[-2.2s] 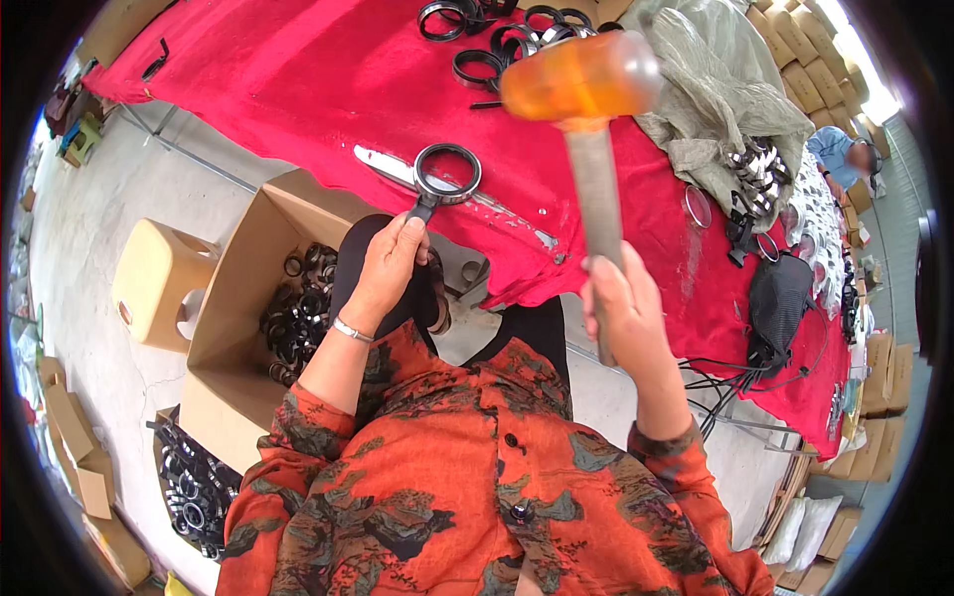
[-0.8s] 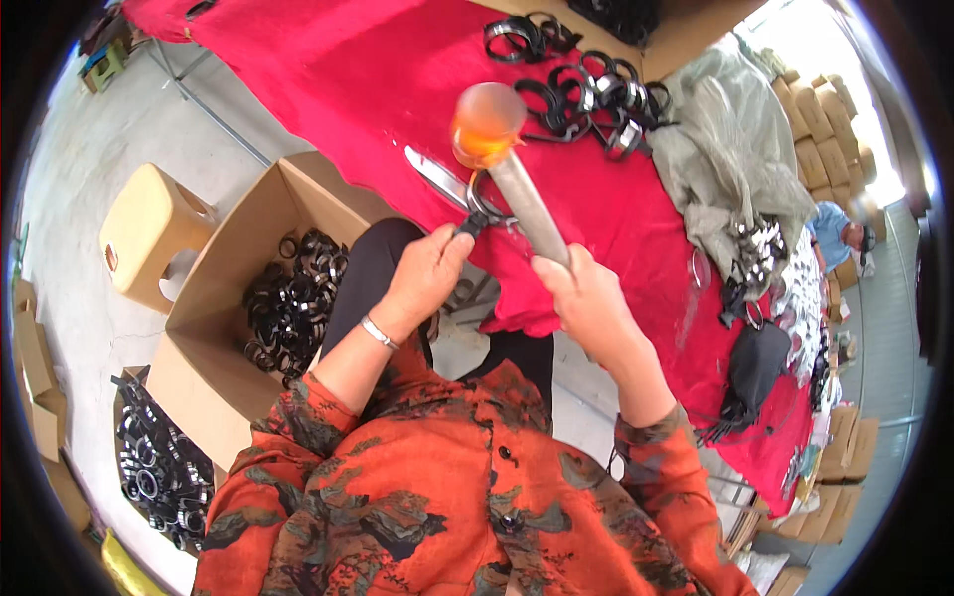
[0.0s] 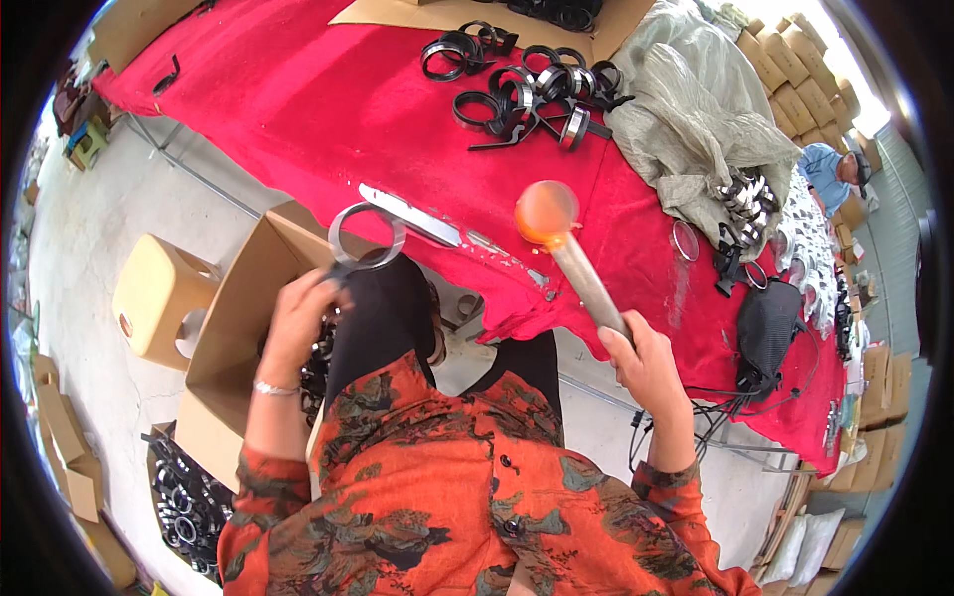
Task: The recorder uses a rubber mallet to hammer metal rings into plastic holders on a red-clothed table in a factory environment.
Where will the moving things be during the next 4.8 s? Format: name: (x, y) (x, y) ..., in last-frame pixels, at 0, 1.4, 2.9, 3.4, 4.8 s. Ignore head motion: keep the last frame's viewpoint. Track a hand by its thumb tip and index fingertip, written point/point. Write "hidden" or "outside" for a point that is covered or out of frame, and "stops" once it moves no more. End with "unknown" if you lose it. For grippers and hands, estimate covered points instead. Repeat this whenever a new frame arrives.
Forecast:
orange-headed rubber mallet: (571, 256) (604, 227) (540, 113) (528, 217) (500, 219)
black plastic holder with metal ring: (479, 112) (439, 220) (446, 216) (444, 213) (437, 211)
left hand: (331, 281)/(342, 295) (418, 261)/(422, 280) (428, 251)/(428, 271) (428, 248)/(426, 269) (427, 246)/(421, 268)
right hand: (606, 328)/(617, 341) (609, 324)/(586, 321) (561, 206)/(572, 235) (543, 284)/(539, 310) (533, 321)/(561, 312)

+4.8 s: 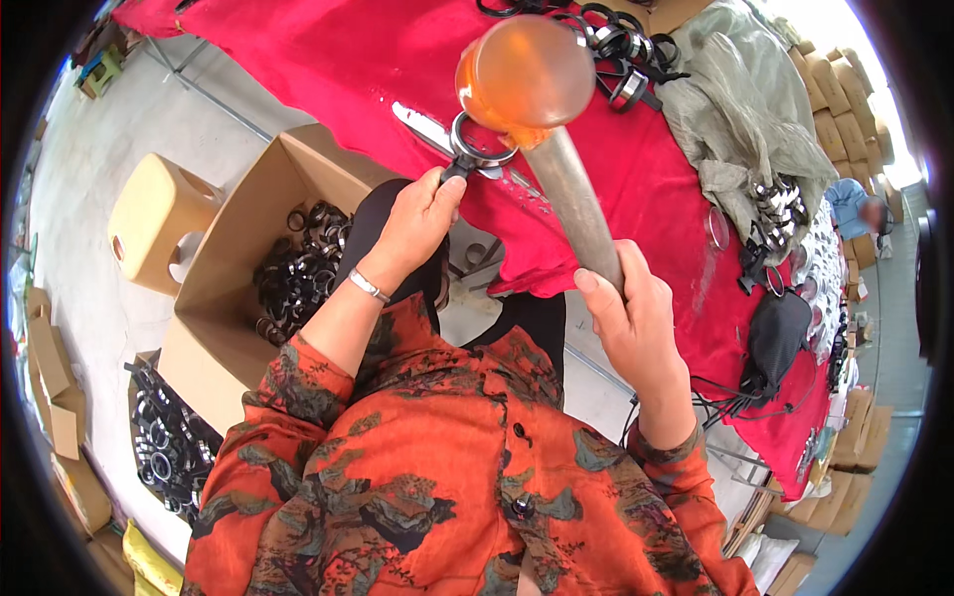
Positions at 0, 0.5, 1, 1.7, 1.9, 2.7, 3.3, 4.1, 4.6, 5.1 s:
orange-headed rubber mallet: (555, 161) (560, 80) (576, 132) (627, 200) (617, 201) (618, 195) (546, 160) (600, 95) (633, 136) (561, 235)
black plastic holder with metal ring: (568, 45) (568, 45) (568, 45) (568, 45) (564, 39) (503, 151) (499, 156) (502, 154) (497, 148) (500, 157)
left hand: (462, 179)/(449, 202) (467, 182)/(450, 200) (463, 184)/(451, 200) (524, 93)/(518, 71) (544, 89)/(532, 76) (463, 184)/(464, 210) (473, 183)/(467, 206) (471, 192)/(463, 214) (464, 186)/(458, 211) (473, 196)/(468, 222)
right hand: (574, 277)/(600, 273) (569, 199)/(592, 213) (590, 212)/(593, 233) (645, 277)/(648, 295) (636, 281)/(642, 295) (628, 309)/(631, 289) (570, 285)/(587, 268) (628, 200)/(619, 228) (624, 252)/(620, 269) (561, 318)/(570, 318)

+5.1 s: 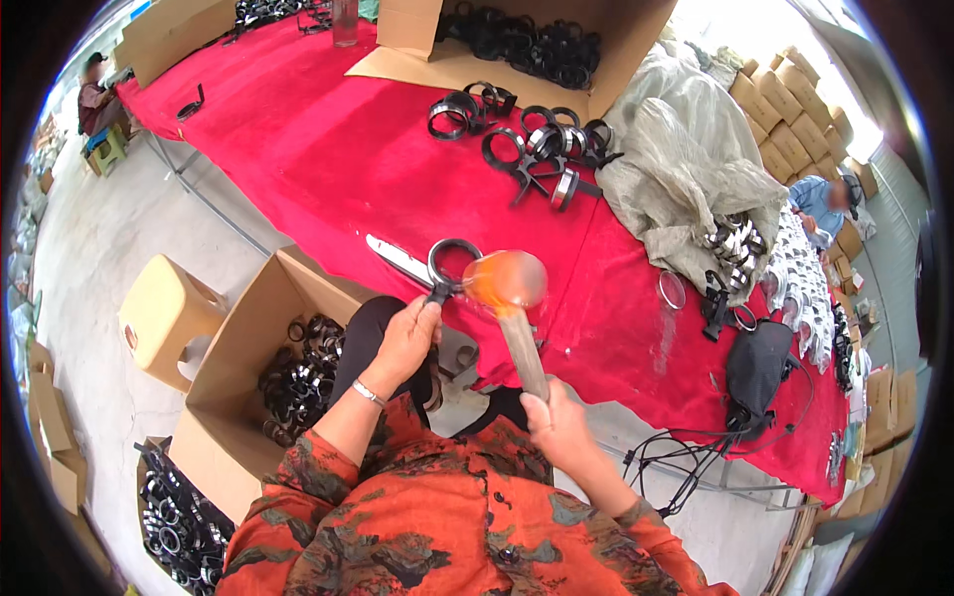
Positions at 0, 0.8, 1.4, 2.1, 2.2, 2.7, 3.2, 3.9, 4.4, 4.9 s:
orange-headed rubber mallet: (516, 325) (537, 185) (532, 308) (562, 283) (591, 279) (577, 295) (582, 293) (563, 289) (510, 288) (514, 302)
black plastic holder with metal ring: (452, 268) (454, 266) (457, 263) (311, 315) hidden hidden hidden hidden hidden hidden
black plastic holder with metal ring: (505, 150) (505, 150) (505, 150) (505, 150) (505, 150) (505, 150) (460, 177) (467, 245) (432, 254) (436, 252)
black plastic holder with metal ring: (565, 189) (565, 189) (565, 189) (565, 189) (565, 189) (555, 175) (500, 144) stops
left hand: (437, 303)/(437, 325) (436, 302)/(433, 318) (436, 294)/(436, 314) (282, 337)/(277, 346) (286, 318)/(279, 321) (548, 176)/(537, 166) (452, 151)/(457, 135) (446, 273)/(442, 259) (417, 287)/(424, 300) (417, 276)/(424, 291)
right hand: (525, 395)/(536, 394) (549, 288)/(561, 306) (540, 381)/(554, 387) (583, 358)/(600, 357) (618, 349)/(639, 337) (609, 354)/(633, 342) (614, 353)/(638, 339) (597, 353)/(584, 361) (530, 365)/(526, 358) (541, 381)/(552, 359)

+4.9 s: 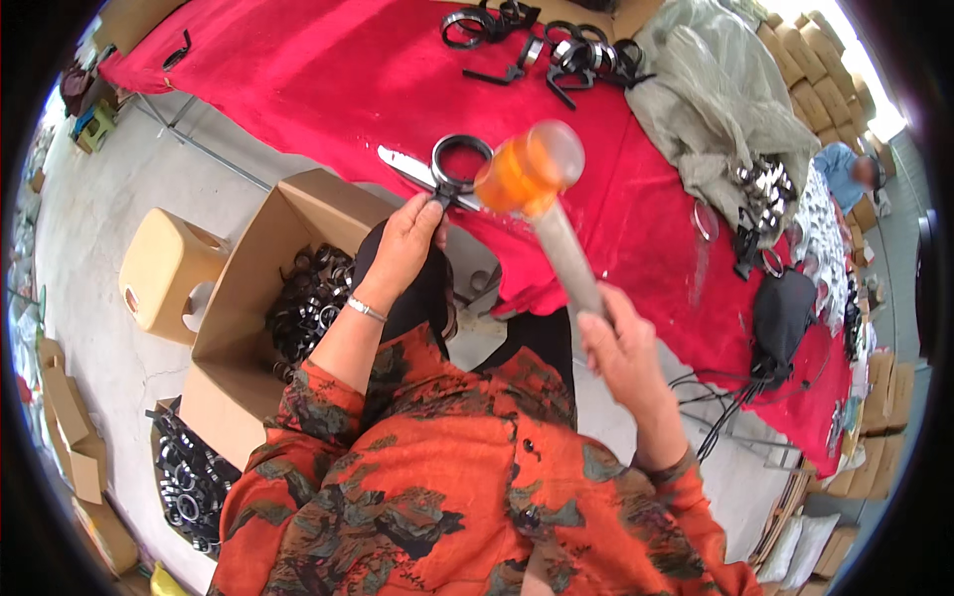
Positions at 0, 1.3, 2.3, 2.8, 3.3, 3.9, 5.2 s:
orange-headed rubber mallet: (549, 223) (451, 118) (576, 178) (531, 246) (564, 192) (575, 105) (624, 210)
left hand: (435, 195)/(443, 212) (441, 209)/(443, 229) (441, 208)/(443, 228) (440, 204)/(443, 225) (434, 208)/(439, 229) (437, 211)/(442, 232) (497, 81)/(492, 65)
right hand: (579, 314)/(589, 288) (519, 200)/(536, 169) (572, 285)/(611, 274) (547, 319)/(580, 310) (571, 278)/(586, 292) (571, 218)/(590, 230) (657, 272)/(682, 264)

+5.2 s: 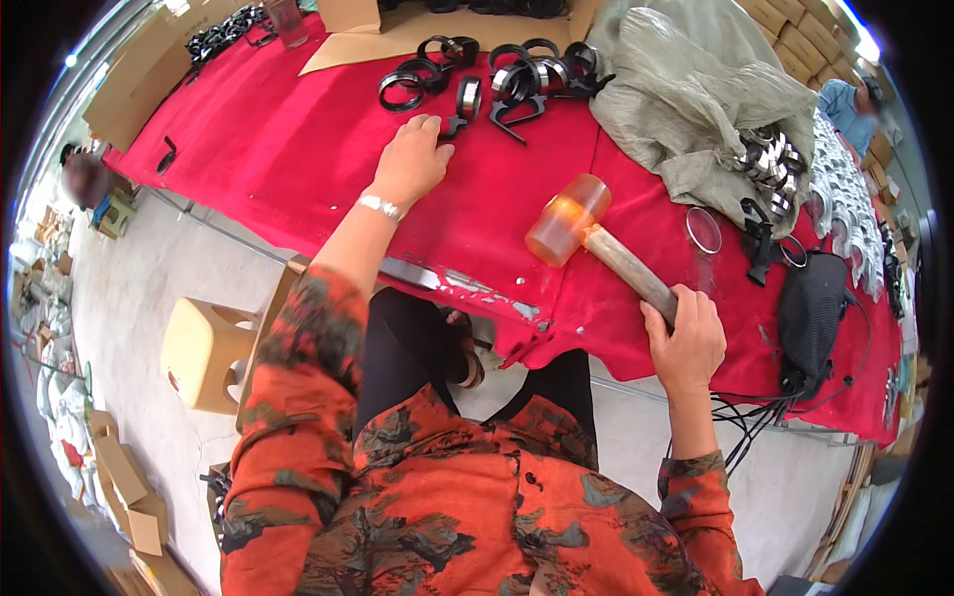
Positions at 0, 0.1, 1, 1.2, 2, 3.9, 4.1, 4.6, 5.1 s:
orange-headed rubber mallet: (604, 246) (598, 246) (518, 269) (512, 272) (412, 208) (472, 251) (399, 274) (428, 205) (626, 227)
black plastic holder with metal ring: (467, 103) (462, 102) (416, 242) (411, 244) (418, 244) (412, 250) (421, 247) (425, 250) (402, 271)
left hand: (446, 139)/(439, 123) (443, 141)/(433, 133) (402, 282)/(409, 295) (402, 282)/(408, 295) (416, 285)/(412, 299) (405, 288)/(410, 303) (412, 286)/(413, 301) (413, 287)/(420, 303) (391, 319)/(378, 305)
right hand: (650, 306)/(677, 292) (646, 307)/(674, 291) (535, 357)/(553, 354) (551, 350)/(564, 363) (463, 266)/(499, 276) (510, 364)/(520, 368) (471, 340)/(500, 319) (478, 289)/(493, 306) (661, 305)/(683, 284)

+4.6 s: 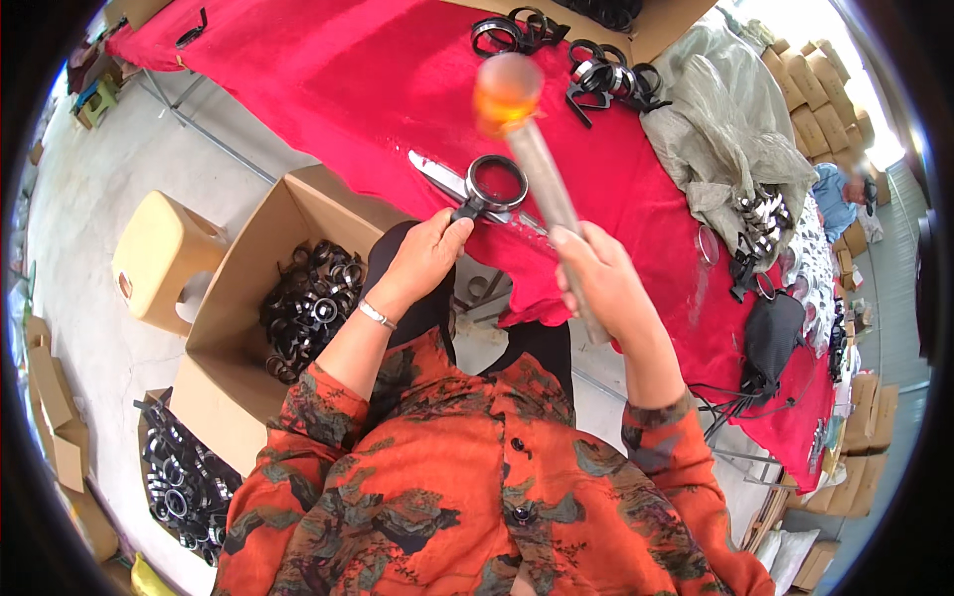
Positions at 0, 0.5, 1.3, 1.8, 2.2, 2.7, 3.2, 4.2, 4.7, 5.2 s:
orange-headed rubber mallet: (528, 146) (655, 224) (649, 227) (648, 230) (651, 225) (652, 224) (579, 236) (562, 255) (476, 190) (566, 138)
black plastic holder with metal ring: (495, 39) (495, 39) (500, 39) (510, 45) (517, 87) (455, 100) (457, 157) (478, 185) (489, 184) (485, 201)
black plastic holder with metal ring: hidden hidden (520, 32) (542, 53) (557, 101) (546, 99) (535, 98) (535, 98) (535, 98) hidden
left hand: (466, 220)/(459, 239) (451, 243)/(447, 224) (499, 66)/(498, 30) (537, 87)/(532, 81) (525, 152)/(525, 140) (531, 101)/(533, 100) (415, 207)/(425, 188) (454, 222)/(459, 245) (458, 230)/(459, 254) (454, 234)/(456, 258)
right hand: (557, 233)/(556, 254) (669, 295)/(688, 282) (664, 306)/(685, 291) (661, 308)/(685, 290) (662, 302)/(686, 285) (667, 294)/(689, 283) (593, 317)/(578, 324) (582, 344)/(582, 343) (536, 285)/(548, 276) (599, 214)/(597, 244)

